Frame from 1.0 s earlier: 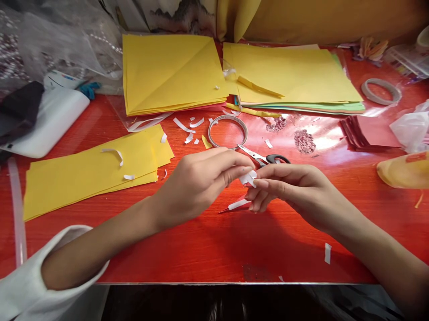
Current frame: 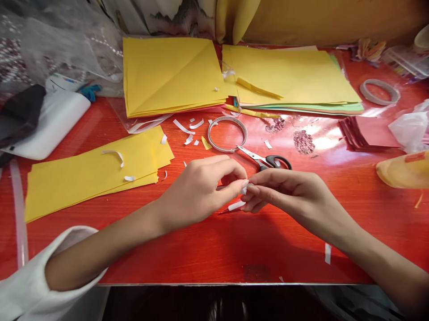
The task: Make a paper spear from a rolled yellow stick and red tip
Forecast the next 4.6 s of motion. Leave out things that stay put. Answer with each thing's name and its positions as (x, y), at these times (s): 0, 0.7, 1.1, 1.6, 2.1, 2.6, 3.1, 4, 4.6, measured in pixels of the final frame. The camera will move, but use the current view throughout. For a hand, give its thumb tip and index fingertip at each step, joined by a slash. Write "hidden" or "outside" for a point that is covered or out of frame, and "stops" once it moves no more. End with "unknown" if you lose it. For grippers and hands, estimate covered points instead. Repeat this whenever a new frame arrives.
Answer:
left hand: (245, 184)/(245, 186) (245, 172)/(249, 179) (244, 182)/(252, 177) (247, 180)/(245, 179) (248, 184)/(247, 180) (245, 184)/(246, 182) (248, 185)/(247, 183) (247, 186)/(245, 191) (249, 187)/(246, 193)
right hand: (255, 192)/(246, 194) (258, 185)/(249, 190) (258, 188)/(247, 183) (255, 193)/(242, 181) (253, 195)/(241, 181) (254, 193)/(240, 182) (255, 194)/(241, 184) (255, 193)/(246, 195) (257, 195)/(249, 198)

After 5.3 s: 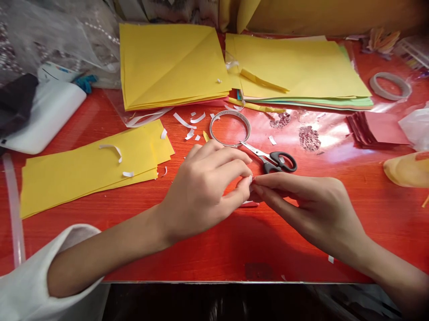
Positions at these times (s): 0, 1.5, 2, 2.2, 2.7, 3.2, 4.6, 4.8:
folded red paper spear tip: (253, 185) (257, 177) (273, 158) (286, 148) (279, 146) (276, 206) (290, 197) (288, 198)
white tape backing strip: hidden hidden (254, 166) (253, 153) (200, 148) (162, 143) stops
left hand: (249, 179)/(249, 180) (248, 178)/(248, 188) (241, 170)/(239, 184) (235, 156)/(232, 174) (200, 113)/(188, 130) (278, 185)/(284, 166) (256, 196)/(276, 190) (258, 197)/(269, 187)
right hand: (259, 190)/(250, 192) (265, 186)/(257, 182) (288, 161)/(282, 156) (305, 150)/(304, 145) (306, 142)/(298, 140) (291, 186)/(272, 187) (307, 201)/(292, 220) (307, 204)/(290, 221)

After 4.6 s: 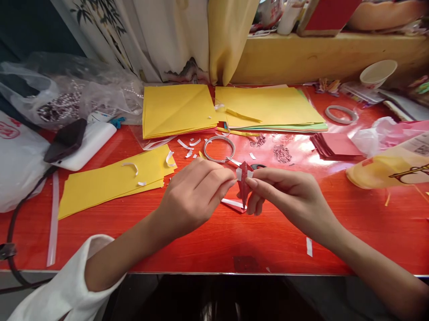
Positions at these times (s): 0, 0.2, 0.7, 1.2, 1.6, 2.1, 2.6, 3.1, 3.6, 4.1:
left hand: (227, 186)/(236, 180) (230, 188)/(235, 180) (229, 189)/(234, 183) (228, 190)/(235, 185) (230, 190)/(234, 187) (232, 188)/(238, 187) (233, 188)/(238, 185) (232, 188)/(237, 187) (233, 191)/(237, 190) (232, 191)/(234, 192)
right hand: (251, 183)/(247, 198) (250, 185)/(245, 198) (246, 190)/(245, 202) stops

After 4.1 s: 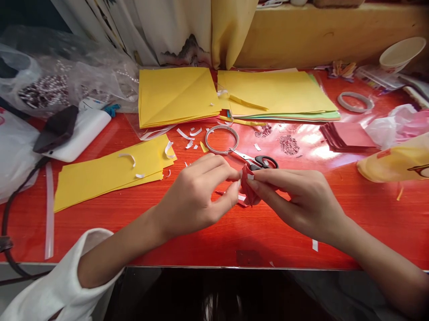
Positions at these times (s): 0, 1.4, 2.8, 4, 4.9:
left hand: (238, 185)/(239, 185) (238, 185)/(238, 187) (236, 186)/(242, 190) (235, 186)/(238, 192) (241, 183)/(244, 177)

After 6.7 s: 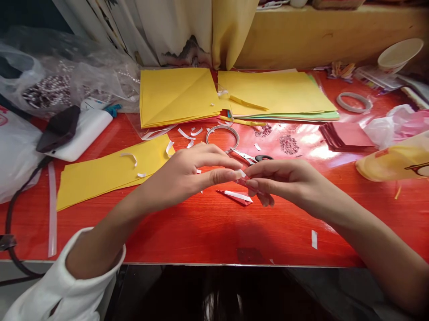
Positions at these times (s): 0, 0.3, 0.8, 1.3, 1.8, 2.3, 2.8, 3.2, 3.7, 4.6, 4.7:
folded red paper spear tip: (247, 183) (240, 180) (239, 171) (247, 177) (246, 179) (247, 182) (244, 188) (244, 188) (246, 182) (241, 167) (241, 167)
left hand: (237, 173)/(243, 173) (232, 170)/(239, 171) (231, 163)/(237, 161) (238, 179)/(247, 174) (236, 180)/(241, 174) (237, 182)/(247, 176) (241, 187)/(245, 183) (232, 188)/(240, 190) (232, 186)/(239, 192) (242, 170)/(248, 168) (242, 170)/(248, 168)
right hand: (250, 182)/(241, 186) (250, 182)/(238, 184) (252, 177)/(239, 176) (252, 182)/(235, 177) (251, 185)/(238, 183) (253, 184)/(244, 189) (256, 187)/(246, 190) (252, 186)/(240, 190) (251, 183)/(238, 187) (249, 191)/(236, 167) (249, 191)/(236, 167)

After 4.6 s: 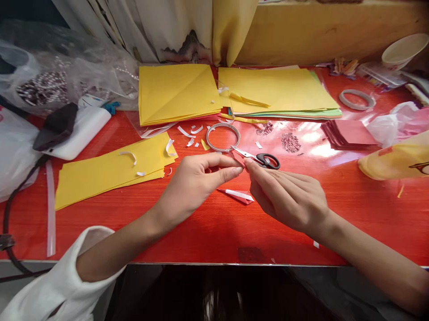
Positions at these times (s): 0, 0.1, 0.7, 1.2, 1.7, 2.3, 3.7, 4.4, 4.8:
folded red paper spear tip: (243, 165) (243, 165) (242, 169) (245, 172) (240, 168) (232, 173) (224, 170) (228, 174) (230, 174)
left hand: (244, 168)/(250, 167) (244, 169)/(250, 166) (244, 174)/(246, 174) (242, 172)/(247, 176) (217, 163)/(219, 171) (226, 162)/(228, 169) (215, 164)/(216, 165) (219, 169)/(221, 171) (222, 174)/(220, 172)
right hand: (250, 190)/(238, 166) (251, 190)/(237, 166) (252, 186)/(238, 167) (253, 184)/(239, 175) (255, 172)/(241, 168) (247, 173)/(233, 171) (248, 201)/(264, 129) (258, 176)/(255, 129) (245, 177)/(235, 171)

